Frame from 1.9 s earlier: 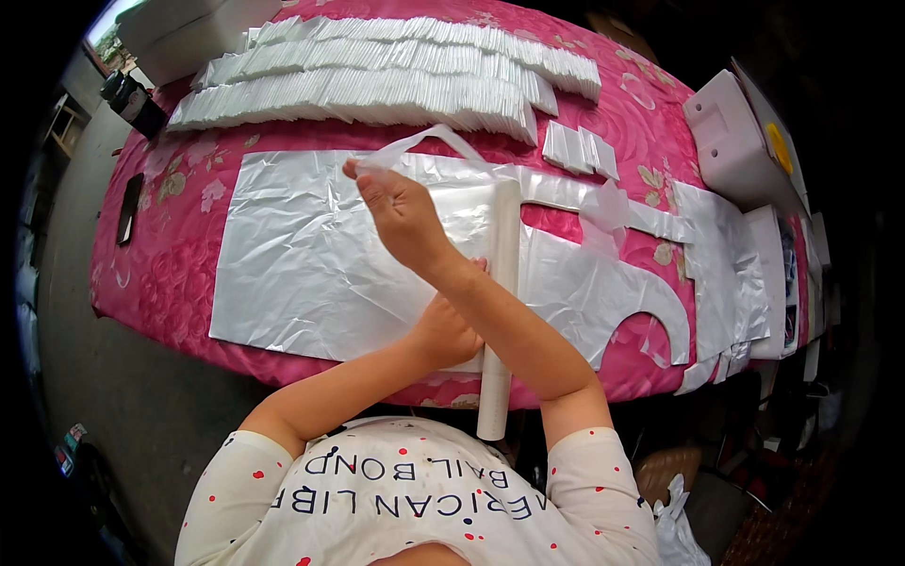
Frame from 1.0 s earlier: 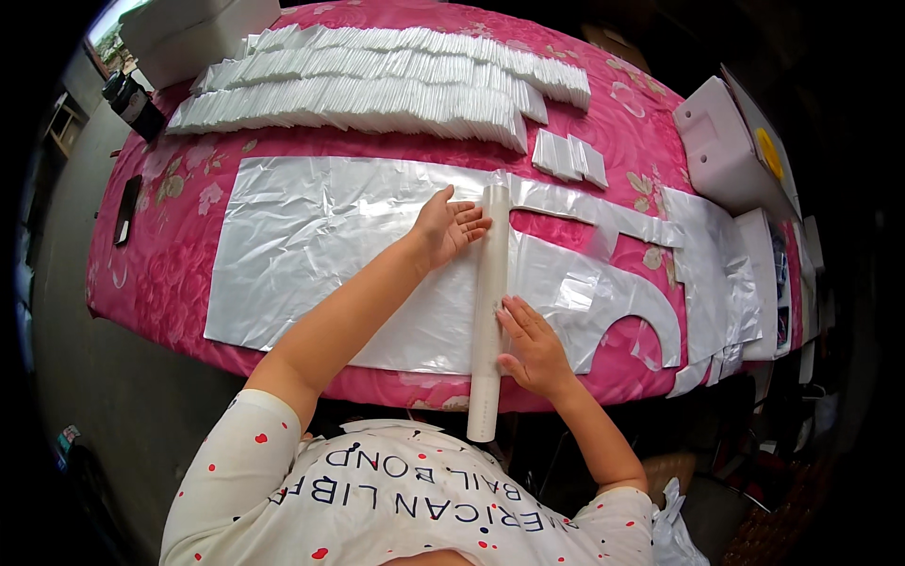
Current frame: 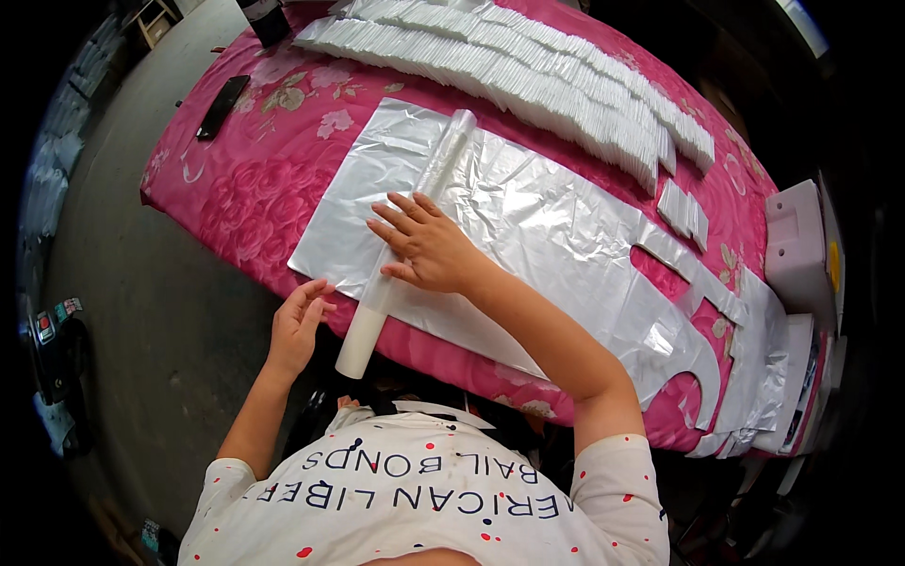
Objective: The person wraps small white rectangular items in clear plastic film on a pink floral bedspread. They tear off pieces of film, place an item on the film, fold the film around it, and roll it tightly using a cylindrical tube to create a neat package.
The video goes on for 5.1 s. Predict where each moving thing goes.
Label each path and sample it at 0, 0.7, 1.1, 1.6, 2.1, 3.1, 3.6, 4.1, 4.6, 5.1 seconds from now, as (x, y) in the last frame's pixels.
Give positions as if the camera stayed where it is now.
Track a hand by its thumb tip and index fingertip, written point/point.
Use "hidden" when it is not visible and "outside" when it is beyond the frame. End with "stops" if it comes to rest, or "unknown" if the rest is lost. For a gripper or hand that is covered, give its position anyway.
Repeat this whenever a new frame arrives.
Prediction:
cream cylindrical tube: (406, 238) (437, 215) (518, 226) (544, 237) (536, 261) (450, 334) (428, 352) (392, 394) (517, 303) (516, 305)
thin translucent plastic apron: (410, 219) (449, 179) (532, 198) (554, 210) (546, 234) (475, 312) (499, 301) (571, 294) (541, 289) (546, 284)
left hand: (319, 300)/(323, 279) (386, 349)/(448, 322) (474, 306)/(473, 295) (497, 351)/(496, 326) (492, 351)/(497, 341) (411, 374)/(416, 385) (388, 387)/(401, 391) (321, 409)/(337, 389) (503, 332)/(528, 300) (487, 404)/(517, 346)
right hand: (384, 266)/(375, 220) (451, 177)/(418, 161) (509, 213)/(510, 201) (546, 227)/(543, 204) (542, 249)/(536, 226) (564, 260)/(560, 266) (601, 250)/(599, 257) (655, 252)/(653, 258) (614, 232)/(613, 239) (615, 228)/(610, 227)

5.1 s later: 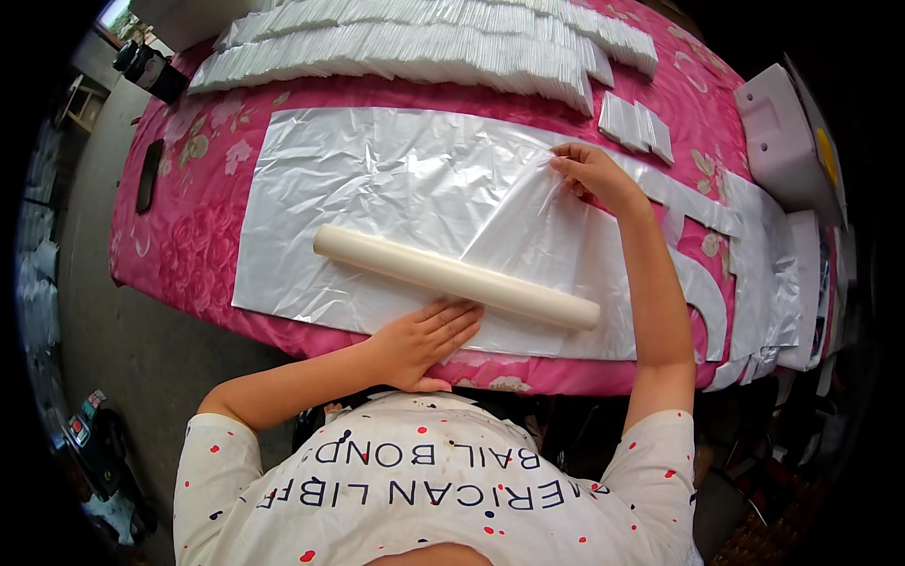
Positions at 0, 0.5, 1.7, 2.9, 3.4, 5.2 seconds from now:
cream cylindrical tube: (460, 279) (460, 278) (490, 149) (488, 163) stops
thin translucent plastic apron: (498, 243) (495, 243) (485, 274) (481, 307) (491, 261) (477, 266)
left hand: (454, 390)/(472, 322) (461, 392)/(476, 327) (461, 377)/(487, 346) (462, 336)/(471, 266) (483, 322)/(484, 259) (456, 278)/(438, 227)
right hand: (553, 164)/(550, 163) (500, 303)/(505, 266) (528, 171)/(528, 141) (505, 298)/(495, 288) (501, 258)/(503, 275) (494, 263)/(503, 284)

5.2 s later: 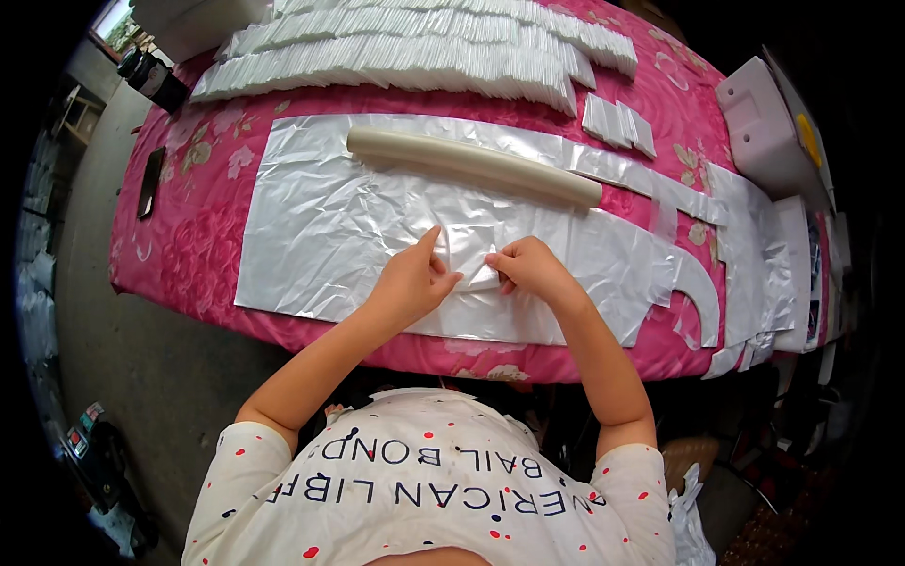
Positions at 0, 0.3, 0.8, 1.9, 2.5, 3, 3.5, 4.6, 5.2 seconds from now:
cream cylindrical tube: (478, 161) (478, 161) (478, 161) (478, 161) (478, 161) (467, 189) (514, 254) (540, 274) (562, 279)
thin translucent plastic apron: (471, 260) (484, 259) (484, 273) (401, 358) (640, 136) (647, 135) stops
thin translucent plastic apron: (431, 232) (431, 232) (431, 232) (431, 232) (431, 232) (431, 232) (431, 232) (489, 235) (460, 230)
left hand: (452, 272)/(433, 225) (501, 301)/(477, 231) unknown
right hand: (488, 258)/(497, 278) (488, 258)/(499, 279) (488, 276)/(503, 279) (411, 350)/(403, 334) (645, 143)/(662, 143) (524, 257)/(532, 216) (627, 273)/(644, 240) (700, 307)/(704, 299) (500, 364)/(509, 337)

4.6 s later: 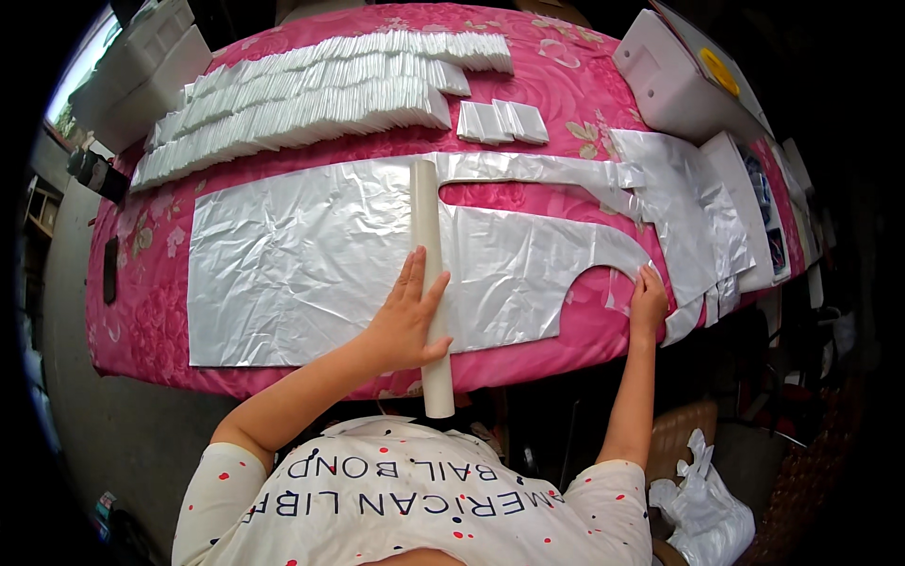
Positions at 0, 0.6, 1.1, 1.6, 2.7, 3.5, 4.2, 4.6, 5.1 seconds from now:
cream cylindrical tube: (430, 287) (424, 286) (429, 284) (433, 287) (429, 282) (429, 282) (429, 286) (360, 284) (280, 295)
thin translucent plastic apron: (396, 262) (355, 264) (332, 270) (337, 266) (346, 269) (310, 265) (309, 268) (293, 275) (253, 284)
left hand: (443, 339)/(444, 272) (370, 289)/(377, 285) (254, 287)/(261, 266) (412, 306)/(415, 254) (418, 303)/(414, 255) (427, 301)/(424, 252) (374, 174)/(409, 185) (277, 205)/(299, 195) (215, 374)/(230, 358)
right hand: (640, 276)/(644, 268) (402, 379)/(400, 351) (432, 404)/(460, 390) (436, 407)/(464, 402) (614, 157)/(607, 139) (234, 326)/(226, 277) (440, 333)/(432, 290) (314, 375)/(304, 332) (304, 305)/(282, 272)

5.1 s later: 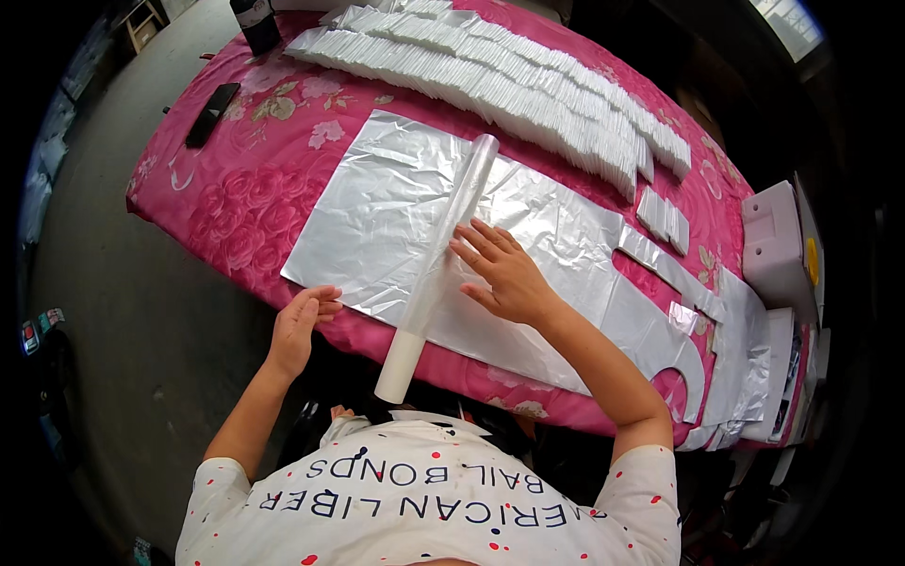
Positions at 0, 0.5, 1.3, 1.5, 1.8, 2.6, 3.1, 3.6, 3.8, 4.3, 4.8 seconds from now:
cream cylindrical tube: (440, 262) (376, 235) (410, 271) (396, 254) (441, 237) (497, 270) (444, 331) (436, 342) (433, 345) (377, 386) (540, 316)
thin translucent plastic apron: (403, 231) (375, 216) (428, 252) (411, 234) (456, 207) (512, 245) (472, 305) (465, 317) (469, 317) (568, 292) (531, 288)
left hand: (312, 299)/(332, 289) (358, 349)/(324, 294) (352, 375)/(332, 328) (358, 364)/(337, 319) (393, 378)/(418, 352) (454, 345)/(460, 325) (405, 369)/(402, 380) (396, 381)/(392, 389) (397, 386)/(396, 387) (316, 417)/(332, 400) (492, 367)/(530, 341)
right hand: (462, 285)/(456, 242) (335, 230)/(337, 194) (369, 283)/(367, 243) (373, 234)/(409, 183) (458, 181)/(444, 166) (504, 231)/(507, 222) (561, 225)/(560, 221) (537, 260)/(534, 270) (538, 263)/(537, 272) (647, 257)/(644, 260) (581, 234)/(578, 239)

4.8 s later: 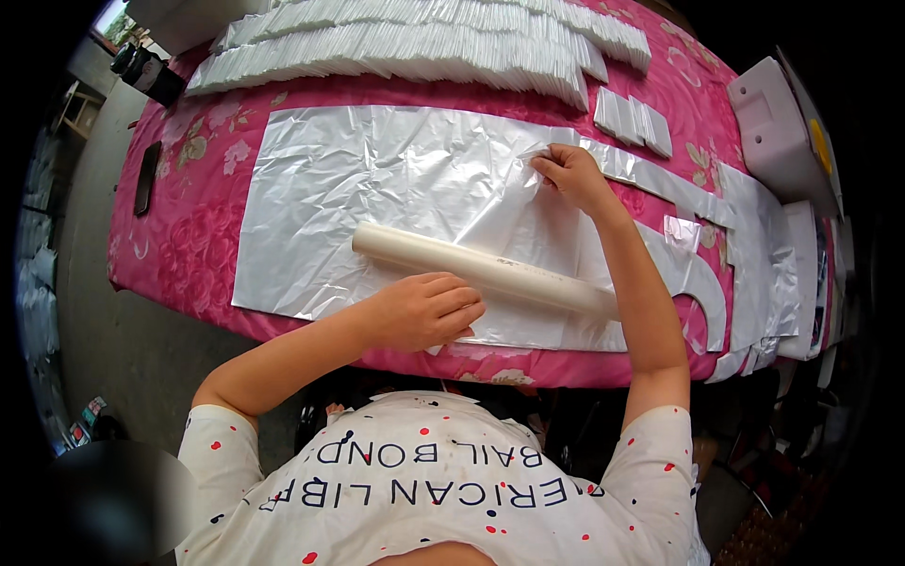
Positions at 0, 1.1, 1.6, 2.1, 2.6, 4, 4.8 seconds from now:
cream cylindrical tube: (495, 273) (619, 223) (491, 215) (499, 164) stops
thin translucent plastic apron: (498, 236) (488, 251) (469, 263) (465, 286) (457, 318) (477, 249) (463, 245)
left hand: (455, 342)/(487, 305) (464, 390)/(484, 324) (454, 373)/(477, 333) (432, 380)/(449, 356) (426, 371)/(456, 288) (450, 277)/(468, 247) (442, 254)/(413, 209)
right hand: (534, 163)/(532, 169) (621, 247)/(631, 206) (504, 230)/(484, 198) (491, 302)/(463, 283) (479, 310)/(462, 289) (498, 258)/(485, 234) (480, 250)/(484, 263)

